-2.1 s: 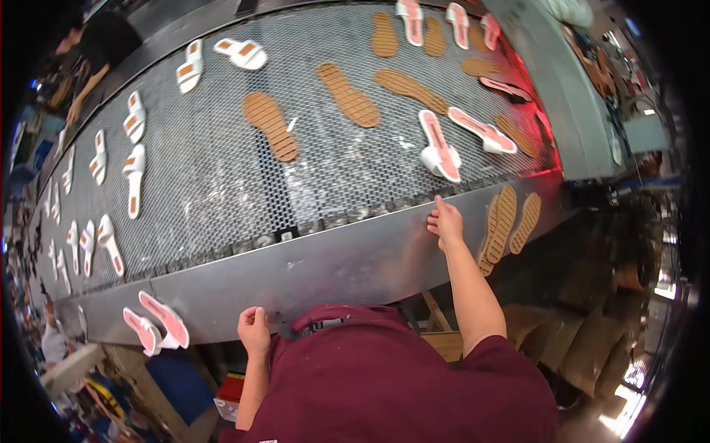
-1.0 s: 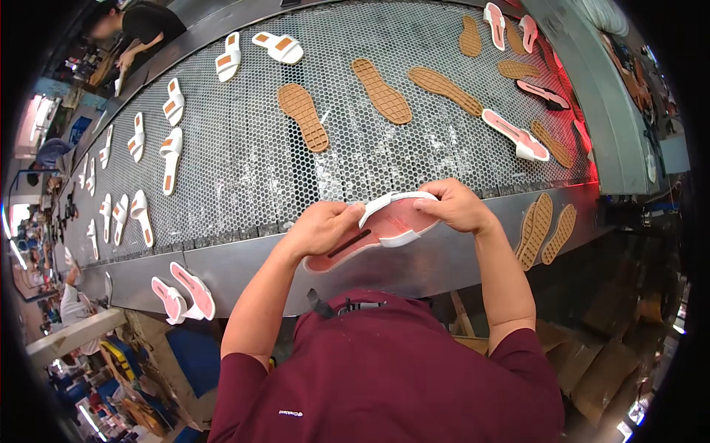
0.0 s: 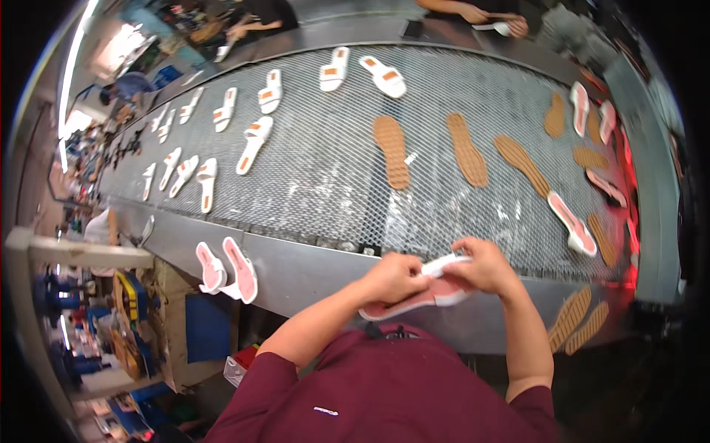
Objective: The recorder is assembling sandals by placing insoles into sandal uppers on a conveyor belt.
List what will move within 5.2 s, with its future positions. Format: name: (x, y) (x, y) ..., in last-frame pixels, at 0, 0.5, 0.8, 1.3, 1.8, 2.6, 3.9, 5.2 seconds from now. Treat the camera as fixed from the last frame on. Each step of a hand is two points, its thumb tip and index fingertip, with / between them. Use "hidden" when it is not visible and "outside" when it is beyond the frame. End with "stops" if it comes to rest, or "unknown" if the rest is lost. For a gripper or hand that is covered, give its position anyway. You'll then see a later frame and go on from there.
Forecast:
white sandal upper with pink underside: (419, 292) (416, 295) (419, 296) (402, 254) (392, 266) (367, 267) (465, 268) (491, 279)
tan rubber sole: (392, 151) (392, 151) (392, 151) (392, 151) (392, 151) (387, 146) (456, 287) (465, 291)
left hand: (429, 279)/(416, 280) (424, 284)/(414, 292) (420, 284)/(409, 289) (394, 252)/(395, 265) (369, 237)/(365, 229) (374, 256)/(378, 254) (459, 265)/(452, 251) (471, 266)/(468, 259)
right hand: (449, 270)/(457, 253) (442, 273)/(442, 257) (443, 267)/(443, 247) (418, 260)/(413, 259) (409, 276)/(406, 282) (377, 175)/(395, 159) (465, 299)/(459, 296) (474, 302)/(470, 301)

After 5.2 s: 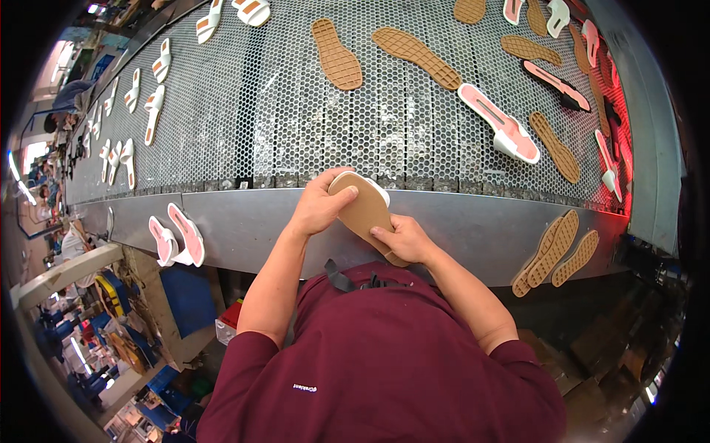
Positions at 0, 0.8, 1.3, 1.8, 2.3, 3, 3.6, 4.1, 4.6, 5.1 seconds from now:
white sandal upper with pink underside: (368, 205) (376, 215) (375, 211) (378, 211) (382, 210) (210, 105) stops
tan rubber sole: (369, 217) (393, 227) (396, 222) (404, 221) (411, 220) hidden hidden hidden hidden hidden
white sandal upper with pink underside: (499, 123) (499, 123) (499, 123) (499, 123) (499, 123) (500, 128) (485, 201) (462, 191) (420, 204) (366, 189)
left hand: (355, 190)/(356, 181) (367, 219)/(357, 196) (418, 241)/(422, 206) (422, 242)/(424, 202) (427, 235)/(432, 202) (326, 164)/(305, 156) (482, 185)/(466, 176) (440, 181)/(439, 195) (382, 183)/(379, 176) (332, 169)/(333, 166)
right hand: (374, 231)/(374, 229) (415, 231)/(415, 223) (439, 211)/(427, 212) (444, 213)/(426, 216) (435, 220)/(431, 214) (528, 151)/(520, 150) (520, 172)/(511, 172) (498, 148)/(486, 138) (434, 231)/(430, 235) (361, 113)/(365, 71)

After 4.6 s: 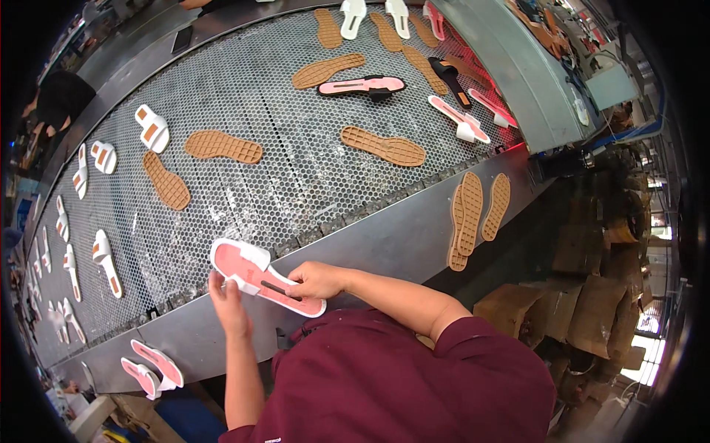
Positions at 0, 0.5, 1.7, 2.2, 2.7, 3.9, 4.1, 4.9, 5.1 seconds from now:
white sandal upper with pink underside: (266, 278) (220, 287) (270, 289) (288, 263) (295, 256) (320, 257) (317, 254) (327, 255) (330, 253)
tan rubber sole: (165, 181) (165, 181) (298, 210) (318, 242) (309, 267) (327, 271) (323, 268) (330, 265) (333, 263)
left hand: (229, 278)/(228, 271) (195, 282)/(196, 278) (234, 279)/(239, 273) (257, 246)/(263, 240) (284, 250)/(279, 240) (336, 275)/(321, 248) (364, 282)/(357, 246) (365, 269)/(354, 237) (368, 267)/(355, 235)
right hand: (287, 294)/(291, 297) (197, 225)/(186, 187) (318, 215)/(290, 195) (322, 250)/(317, 246) (316, 275)/(314, 274) (348, 272)/(346, 263) (345, 264)/(340, 255) (374, 234)/(364, 245) (375, 234)/(366, 245)

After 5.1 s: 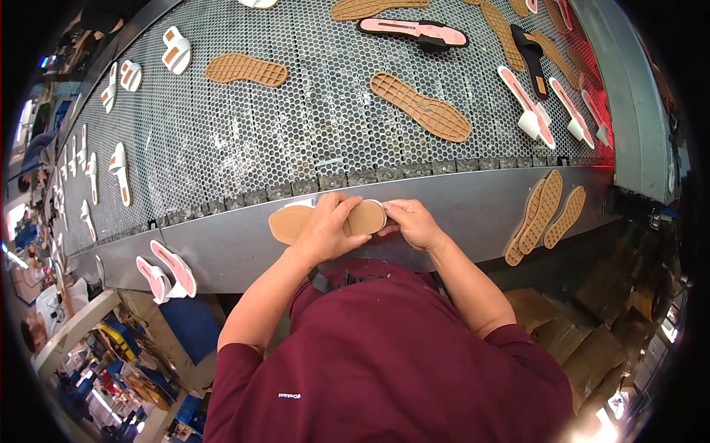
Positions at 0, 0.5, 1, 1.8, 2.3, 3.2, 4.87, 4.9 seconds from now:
white sandal upper with pink underside: (324, 212) (329, 208) (298, 176) (177, 142) stops
tan rubber sole: (326, 221) (331, 217) (303, 187) hidden hidden hidden hidden hidden
tan rubber sole: (246, 70) (246, 70) (246, 70) (243, 69) (289, 103) (380, 183) (421, 181) (421, 181)
tan rubber sole: (419, 106) (419, 106) (419, 106) (421, 108) (412, 130) (406, 190) (524, 166) (499, 184)
left hand: (363, 237)/(359, 199) (370, 233)/(366, 197) (325, 204)/(311, 171) (284, 72)/(244, 79) (312, 143)/(294, 120) (406, 223)/(405, 210) (420, 199)/(425, 199) (427, 201)/(433, 203)
right hand: (385, 203)/(372, 212) (383, 207)/(374, 209) (410, 167)/(425, 149) (418, 128)/(415, 101) (420, 161)/(398, 149) (402, 210)/(407, 191) (458, 185)/(464, 165) (453, 205)/(462, 178)

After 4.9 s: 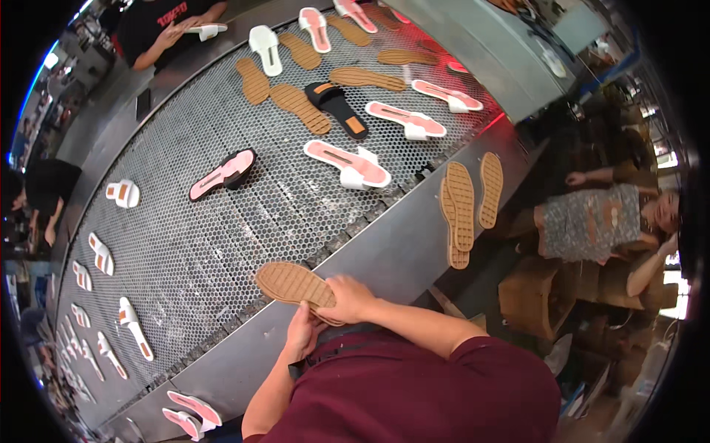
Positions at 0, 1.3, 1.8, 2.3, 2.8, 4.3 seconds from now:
tan rubber sole: (303, 289) (433, 247) stops
white sandal upper with pink underside: (347, 164) (351, 165) (313, 237) (323, 260) (341, 259) (376, 227)
left hand: (306, 304)/(318, 300) (324, 298)/(327, 300) (333, 268)/(346, 268) (329, 297)/(340, 292) (342, 295)/(352, 290) (354, 273)/(365, 264)
right hand: (317, 302)/(320, 271) (370, 176)/(374, 164) (348, 252)/(348, 220) (371, 233)/(353, 237) (362, 246)/(354, 251) (383, 251)/(372, 236)

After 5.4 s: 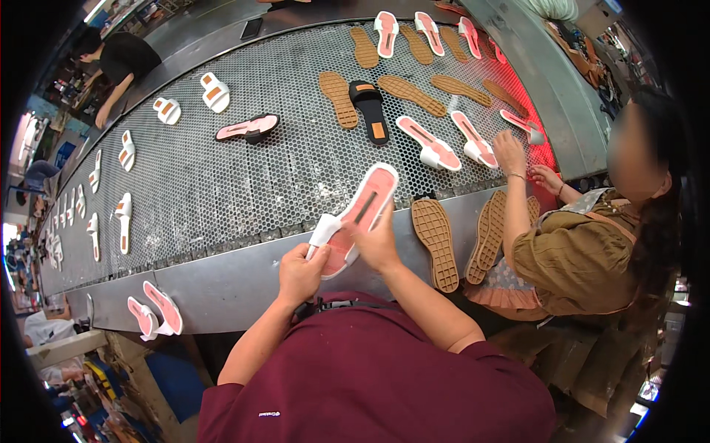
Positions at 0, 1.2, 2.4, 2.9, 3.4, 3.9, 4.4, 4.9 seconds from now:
white sandal upper with pink underside: (355, 219) (319, 243) (324, 236) (321, 221) (338, 231) (346, 233) (352, 235) (356, 237)
tan rubber sole: (338, 99) (338, 99) (375, 190) (341, 235) (345, 235) (351, 237) (357, 239) (363, 241)
left hand: (324, 249)/(318, 261) (297, 227)/(301, 223) (308, 212)/(311, 213) (320, 215)/(322, 208) (329, 215)/(331, 211) (336, 215)/(341, 214) (342, 219)/(341, 214) (377, 260)/(370, 228)
right hand: (345, 223)/(390, 190) (344, 257)/(349, 254) (378, 210)/(366, 206) (349, 253)/(344, 253) (352, 254)/(347, 254) (358, 254)/(355, 257) (366, 258)/(367, 262) (390, 245)/(388, 239)

